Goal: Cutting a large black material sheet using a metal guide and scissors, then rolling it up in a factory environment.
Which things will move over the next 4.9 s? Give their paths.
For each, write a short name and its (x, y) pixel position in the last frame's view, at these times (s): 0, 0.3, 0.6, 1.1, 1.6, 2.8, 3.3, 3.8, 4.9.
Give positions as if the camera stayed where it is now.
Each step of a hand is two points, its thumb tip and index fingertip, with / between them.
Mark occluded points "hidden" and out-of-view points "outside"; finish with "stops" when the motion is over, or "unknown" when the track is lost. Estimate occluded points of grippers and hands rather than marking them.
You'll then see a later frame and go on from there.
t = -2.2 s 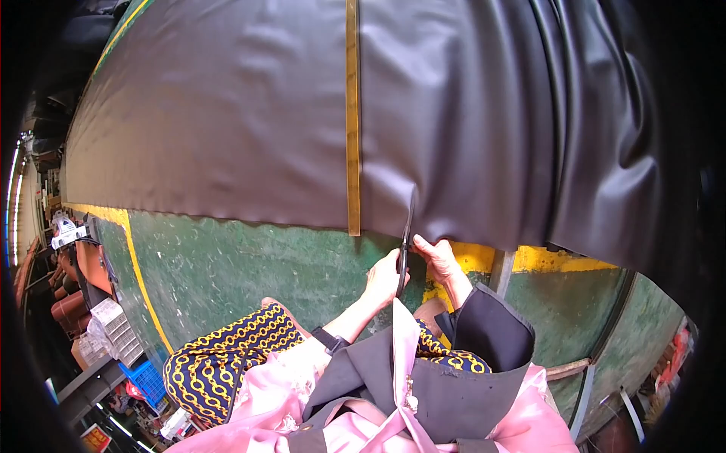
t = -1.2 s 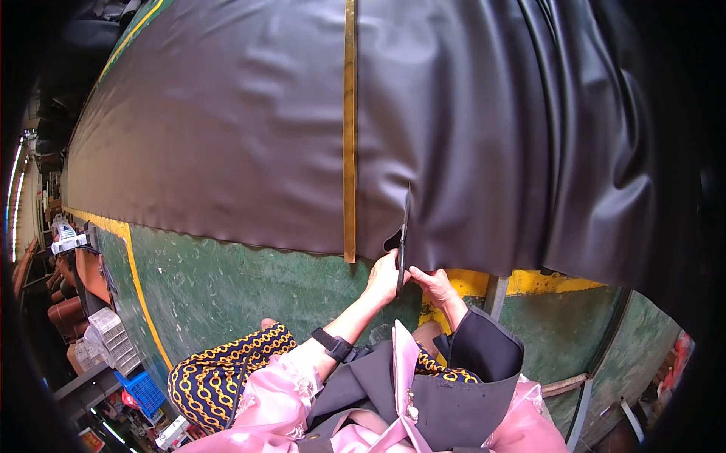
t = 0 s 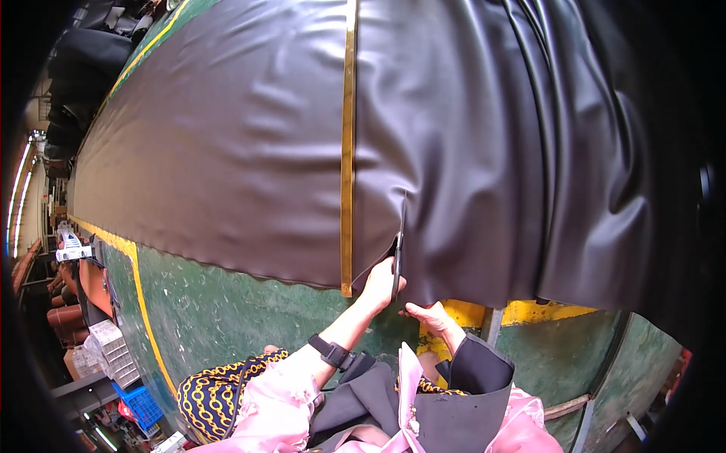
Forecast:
black-handled scissors: (399, 247) (399, 235) (394, 241) (393, 238) (396, 235) (401, 232) (397, 198) (390, 153) (392, 45)
large black material sheet: (488, 164) (487, 164) (483, 168) (476, 170) (480, 167) (482, 160) (482, 156) (484, 151) (481, 76)
left hand: (399, 282)/(399, 272) (400, 268)/(400, 260) (399, 274)/(398, 265) (395, 272)/(399, 259) (393, 272)/(394, 263) (405, 267)/(407, 251) (403, 230)/(403, 223) (391, 188)/(389, 179) (397, 69)/(392, 67)
right hand: (408, 306)/(406, 295) (407, 307)/(406, 298) (410, 301)/(407, 296) (432, 240)/(435, 236) (405, 224)/(418, 207) (415, 234)/(419, 232) (411, 238)/(416, 236) (407, 236)/(411, 235) (419, 256)/(422, 254)

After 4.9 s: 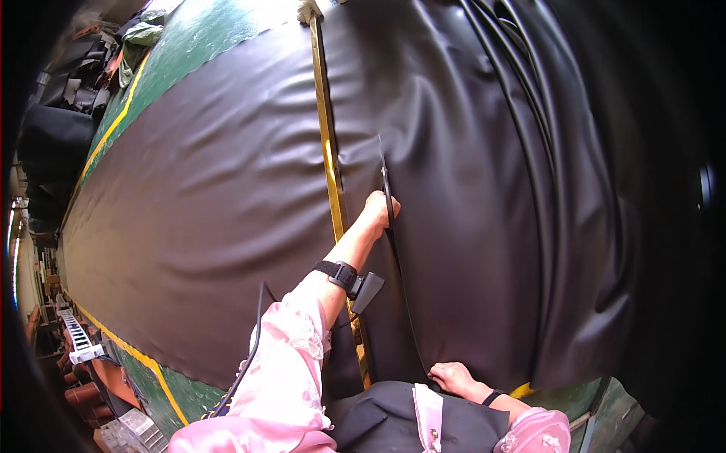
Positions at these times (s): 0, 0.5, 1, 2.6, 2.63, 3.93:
black-handled scissors: (386, 179) (370, 124) (369, 99) (365, 107) (366, 107) (358, 77)
large black material sheet: (482, 193) (470, 160) (470, 158) (449, 126) (449, 126) (447, 110)
left hand: (395, 212)/(390, 213) (385, 155)/(377, 154) (382, 122)/(378, 125) (372, 137)/(368, 133) (373, 136)/(369, 132) (363, 97)/(361, 95)
right hand: (433, 377)/(436, 375) (428, 373)/(435, 374) (433, 378)/(437, 382) (379, 129)/(388, 132) (381, 130)/(389, 133) (384, 142)/(390, 145)

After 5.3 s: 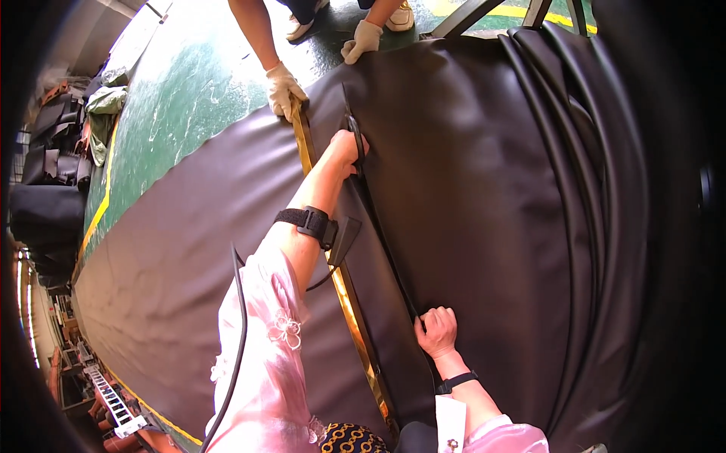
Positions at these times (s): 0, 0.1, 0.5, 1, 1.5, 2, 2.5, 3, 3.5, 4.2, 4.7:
black-handled scissors: (353, 127) (350, 118) (339, 99) (334, 95) (328, 89) (334, 150) (326, 375) (321, 358) (296, 445) outside outside
large black material sheet: (488, 221) (488, 219) (487, 214) (489, 223) (489, 228) (488, 235) (511, 274) (508, 320) stops
left hand: (366, 150)/(361, 150) (362, 140)/(357, 141) (353, 114)/(350, 114) (351, 104)/(347, 105) (346, 99)/(342, 100) (357, 166)/(359, 164) (331, 395)/(321, 388) (326, 385)/(317, 380) outside outside outside

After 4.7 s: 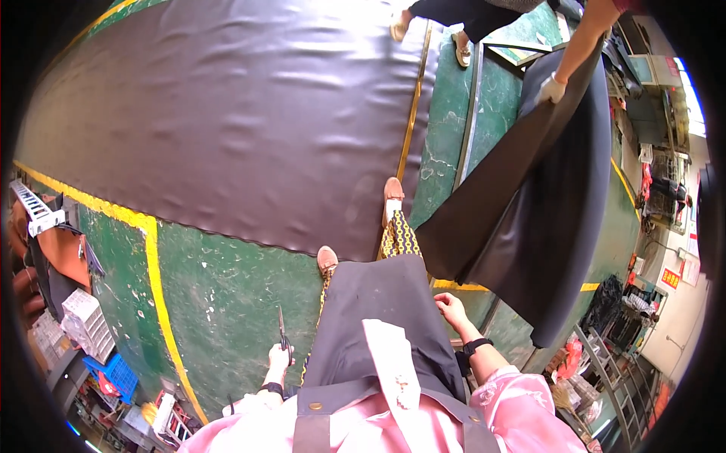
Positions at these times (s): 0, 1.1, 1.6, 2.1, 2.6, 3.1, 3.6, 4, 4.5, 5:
black-handled scissors: (284, 337) (250, 287) (265, 281) stops
left hand: (293, 347)/(288, 347) (270, 297)/(263, 296) (304, 299)/(303, 293) (282, 292)/(280, 280) (257, 293)/(255, 278) (258, 298)/(256, 281) (255, 302)/(253, 285) (252, 299)/(251, 283) (258, 302)/(257, 288) (262, 302)/(260, 286)
right hand: (438, 302)/(435, 299) (486, 291)/(485, 290) (474, 291)/(471, 289) (465, 291)/(461, 286) (455, 306)/(451, 301) (455, 305)/(452, 299) (457, 302)/(453, 296) stops

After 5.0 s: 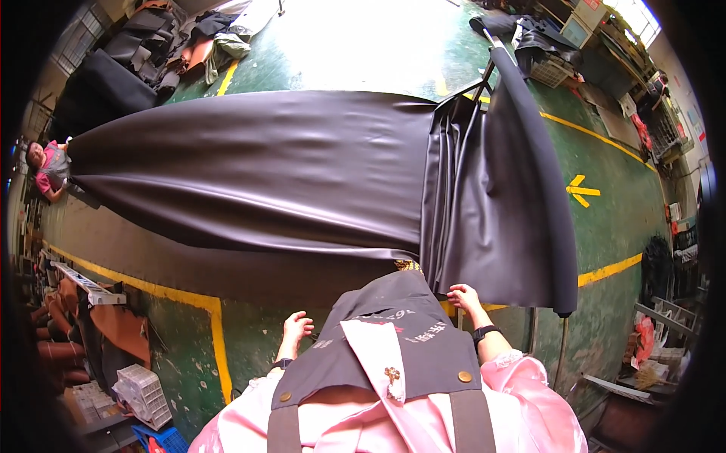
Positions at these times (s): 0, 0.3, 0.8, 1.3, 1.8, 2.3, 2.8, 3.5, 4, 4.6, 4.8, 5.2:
large black material sheet: (318, 176) (318, 176) (318, 176) (318, 176) (318, 176) (318, 176) (318, 176) (357, 213) (363, 235) (329, 196) stops
left hand: (305, 320)/(304, 312) (305, 322)/(304, 314) (307, 328)/(306, 319) (307, 329)/(306, 321) (307, 335)/(306, 327) (312, 332)/(311, 326) (359, 285)/(352, 290) (309, 254)/(313, 256) (187, 321)/(189, 321) (335, 320)/(336, 318) (314, 310)/(316, 305) (302, 327)/(303, 321)
right hand: (453, 291)/(451, 288) (454, 293)/(451, 290) (454, 292)/(450, 289) (452, 289)/(448, 287) (448, 285)/(444, 283) (445, 291)/(442, 289) (433, 285)/(434, 282) (490, 255)/(495, 252) (567, 255)/(571, 254) (490, 296)/(490, 297) (476, 292)/(476, 292) (466, 291)/(465, 292)

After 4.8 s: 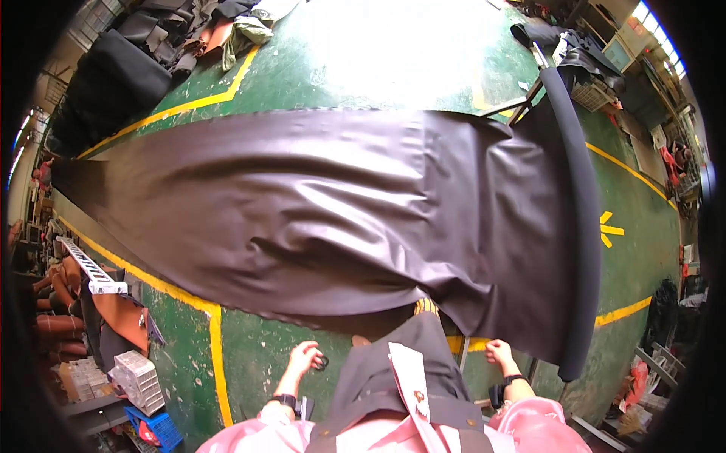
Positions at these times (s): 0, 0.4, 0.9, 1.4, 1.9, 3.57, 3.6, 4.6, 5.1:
left hand: (315, 352)/(317, 345) (300, 366)/(302, 359) (302, 373)/(304, 367) (310, 376)/(311, 370) (317, 376)/(318, 371) (310, 374)/(312, 368) (311, 374)/(312, 369) (316, 380)/(318, 375) (332, 371)/(333, 367)
right hand: (487, 347)/(487, 347) (476, 350)/(475, 350) (465, 348)/(463, 347) (470, 337)/(470, 335) (466, 322)/(465, 320) (451, 322)/(450, 321) stops

